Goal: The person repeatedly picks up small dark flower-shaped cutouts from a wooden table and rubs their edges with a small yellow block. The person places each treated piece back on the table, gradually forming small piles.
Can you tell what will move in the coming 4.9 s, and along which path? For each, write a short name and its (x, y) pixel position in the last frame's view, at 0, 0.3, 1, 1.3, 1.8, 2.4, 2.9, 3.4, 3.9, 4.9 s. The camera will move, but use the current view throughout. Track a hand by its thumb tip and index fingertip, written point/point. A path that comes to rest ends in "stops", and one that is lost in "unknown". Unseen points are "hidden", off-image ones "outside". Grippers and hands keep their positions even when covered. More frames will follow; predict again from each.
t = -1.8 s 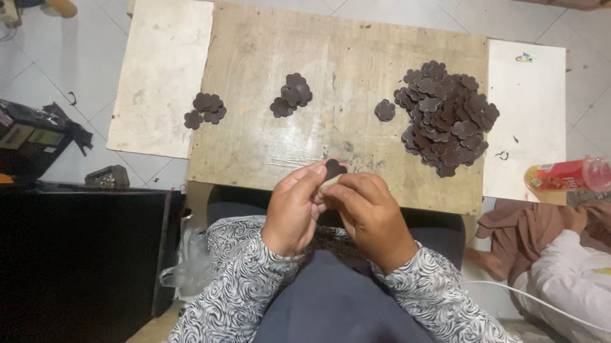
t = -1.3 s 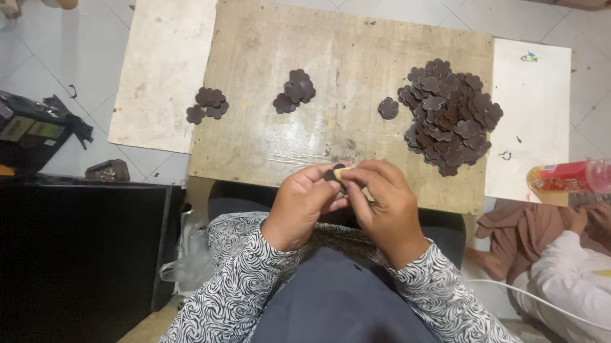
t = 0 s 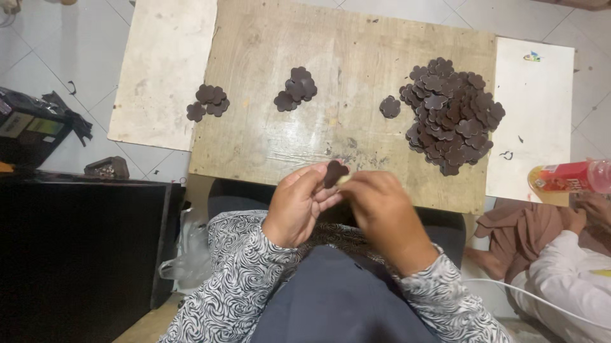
small yellow block: (343, 180) (369, 167) (381, 173) (339, 194) (357, 182) (344, 191) (337, 202) (370, 170) (386, 163) (386, 162)
dark brown flower cutout: (335, 173) (342, 174) (331, 172) (333, 170) (336, 178) (334, 176) (333, 174) (320, 167) hidden hidden
small pile of dark flower cutouts: (297, 88) (297, 88) (297, 88) (297, 88) (297, 88) (297, 88) (297, 88) (297, 88) (304, 84) (242, 63)
left hand: (318, 168)/(338, 165) (326, 165)/(345, 161) (320, 165)/(343, 153) (318, 166)/(345, 157) (330, 183)/(347, 161) (342, 187)/(356, 173) (321, 171)/(344, 158) (309, 162)/(323, 151) (315, 95)/(292, 65) (220, 100)/(205, 80)
right hand: (350, 193)/(347, 182) (369, 174)/(369, 163) (368, 177)/(376, 168) (340, 191)/(334, 177) (354, 179)/(346, 164) (348, 182)/(341, 169) (337, 200)/(330, 187) (365, 170)/(361, 160) (384, 162)/(387, 157) (385, 160)/(388, 155)

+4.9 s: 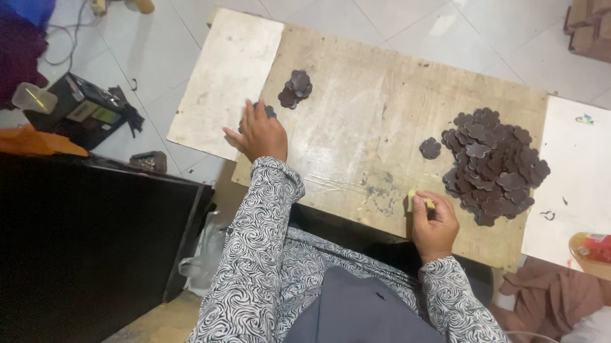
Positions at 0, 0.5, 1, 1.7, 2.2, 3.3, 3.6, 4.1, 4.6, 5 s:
small yellow block: (417, 200) (420, 196) (397, 188) (382, 195) (380, 202) (403, 192) (398, 195) (386, 196) (394, 204) (396, 198)
dark brown flower cutout: hidden hidden (368, 191) (378, 210) hidden (378, 206) (377, 196) (370, 200) (368, 199) (375, 208)
left hand: (266, 117)/(257, 98) (257, 117)/(252, 102) (356, 191)/(368, 173) (372, 213)/(378, 176) (369, 213)/(371, 177) (366, 207)/(365, 173) (368, 201)/(366, 168) (370, 201)/(369, 189) (364, 198)/(361, 182) (370, 206)/(369, 186)
right hand: (417, 198)/(420, 194) (419, 195)/(423, 189) (413, 212)/(408, 193) (390, 204)/(393, 196) (386, 209)/(390, 203) (410, 201)/(412, 196) (397, 210)/(398, 204) (391, 214)/(395, 200) (400, 213)/(401, 206) (404, 202)/(406, 194)

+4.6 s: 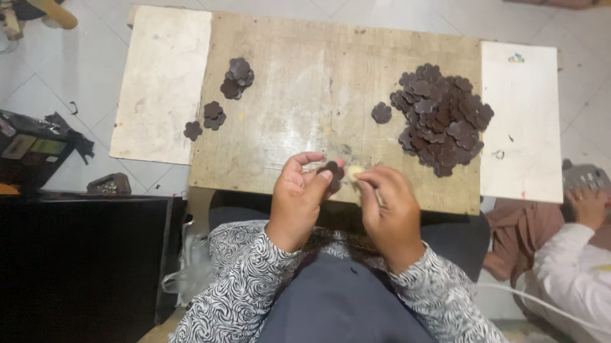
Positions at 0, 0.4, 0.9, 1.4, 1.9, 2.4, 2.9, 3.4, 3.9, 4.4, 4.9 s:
small yellow block: (354, 173) (354, 167) (358, 173) (346, 186) (342, 182) (345, 188) (364, 174) (353, 187) (337, 173) (344, 174) (354, 167)
dark brown flower cutout: (331, 174) (338, 182) (334, 177) (337, 175) (337, 173) (335, 170) (343, 174) (343, 166) (347, 174) (352, 181) (355, 187)
left hand: (326, 174)/(321, 159) (333, 180)/(329, 162) (331, 176)/(324, 154) (333, 177)/(328, 154) (332, 174)/(326, 152) (330, 171)/(325, 150) (338, 174)/(336, 165) (344, 181)/(349, 168) (341, 182)/(353, 176) (345, 187)/(356, 178) (353, 191)/(364, 180)
right hand: (362, 181)/(361, 174) (363, 169)/(363, 161) (360, 177)/(373, 168) (348, 189)/(357, 184) (342, 188)/(356, 182) (342, 190)/(359, 186) (363, 180)/(372, 161) (358, 174)/(353, 170) (346, 177)/(346, 165) (353, 175)/(353, 169) (359, 171)/(360, 165)

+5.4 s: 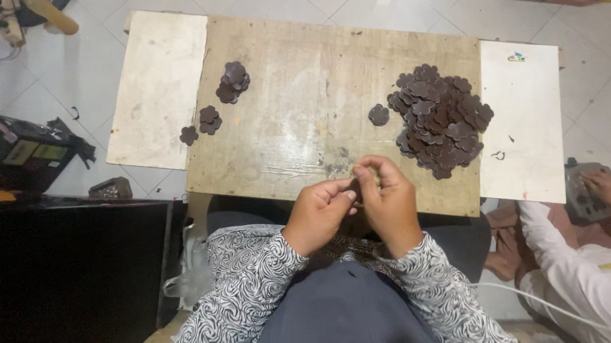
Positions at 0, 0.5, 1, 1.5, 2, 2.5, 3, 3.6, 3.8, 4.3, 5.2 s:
small yellow block: (368, 173) (346, 176) (364, 176) (381, 176) (359, 173) (375, 174) (359, 184) (353, 180) (364, 179) (366, 179) (370, 179)
dark brown flower cutout: (354, 189) (347, 189) (349, 186) (352, 184) (354, 191) (355, 191) (345, 184) (344, 174) (342, 179) (338, 170) (339, 174)
left hand: (352, 195)/(363, 182) (347, 190)/(357, 178) (346, 193)/(357, 183) (343, 189)/(354, 178) (348, 198)/(359, 185) (347, 198)/(358, 183) (340, 193)/(354, 178) (335, 174)/(348, 165) (330, 175)/(345, 168) stops
right hand: (359, 173)/(358, 168) (357, 176)/(357, 169) (353, 176)/(353, 169) (403, 163)/(380, 161) (367, 176)/(363, 166) (381, 172)/(377, 165) (375, 185)/(365, 174) (359, 191)/(359, 181) (367, 176)/(368, 168) (349, 192)/(342, 180) (385, 180)/(386, 167)

